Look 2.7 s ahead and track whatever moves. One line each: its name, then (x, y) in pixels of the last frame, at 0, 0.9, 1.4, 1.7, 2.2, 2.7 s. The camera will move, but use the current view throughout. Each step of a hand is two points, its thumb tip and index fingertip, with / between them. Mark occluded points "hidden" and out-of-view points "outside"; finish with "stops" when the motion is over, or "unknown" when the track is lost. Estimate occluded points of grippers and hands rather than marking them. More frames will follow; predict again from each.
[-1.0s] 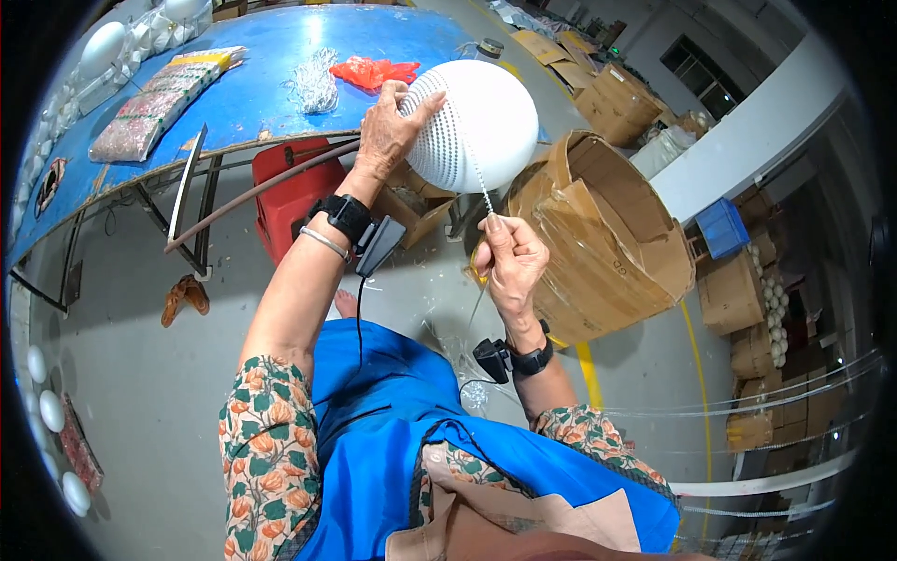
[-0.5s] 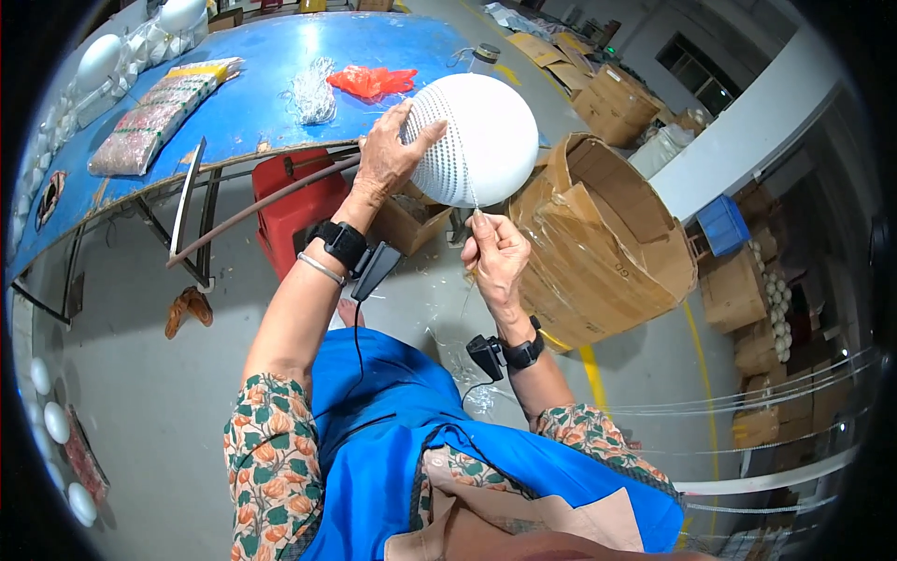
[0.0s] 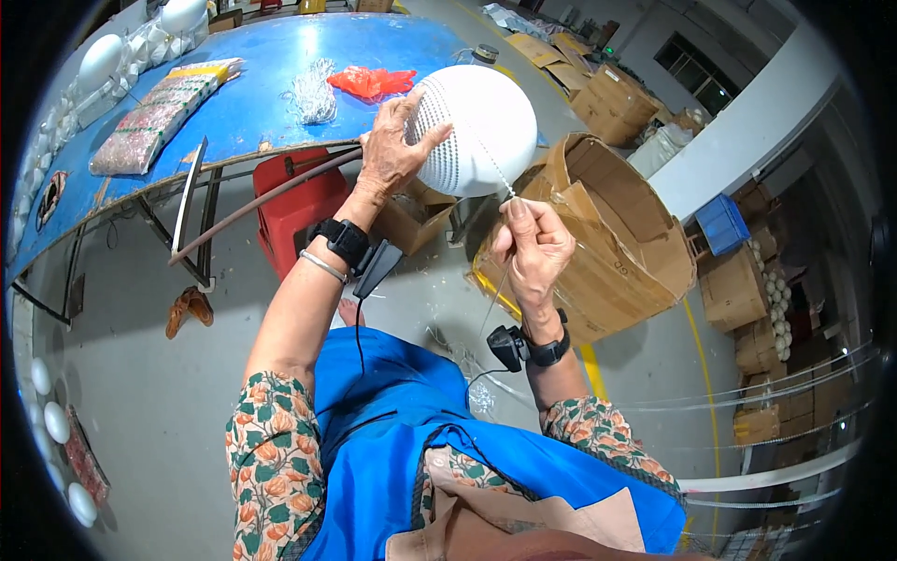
white foam ball partly wrapped in rhinestones: (469, 130) (486, 143) stops
thin silver rhinestone strand: (509, 191) (485, 197) (490, 199) (488, 193) (497, 189) (489, 189)
left hand: (447, 131)/(421, 90) (450, 117)/(424, 99) (464, 112)/(428, 95) (459, 120)/(429, 102) (451, 115)/(423, 98) (455, 113)/(426, 99)
right hand: (518, 205)/(504, 210) (491, 205)/(478, 213) (492, 207)/(479, 217) (493, 198)/(480, 207) (502, 199)/(487, 207) (493, 197)/(480, 206)

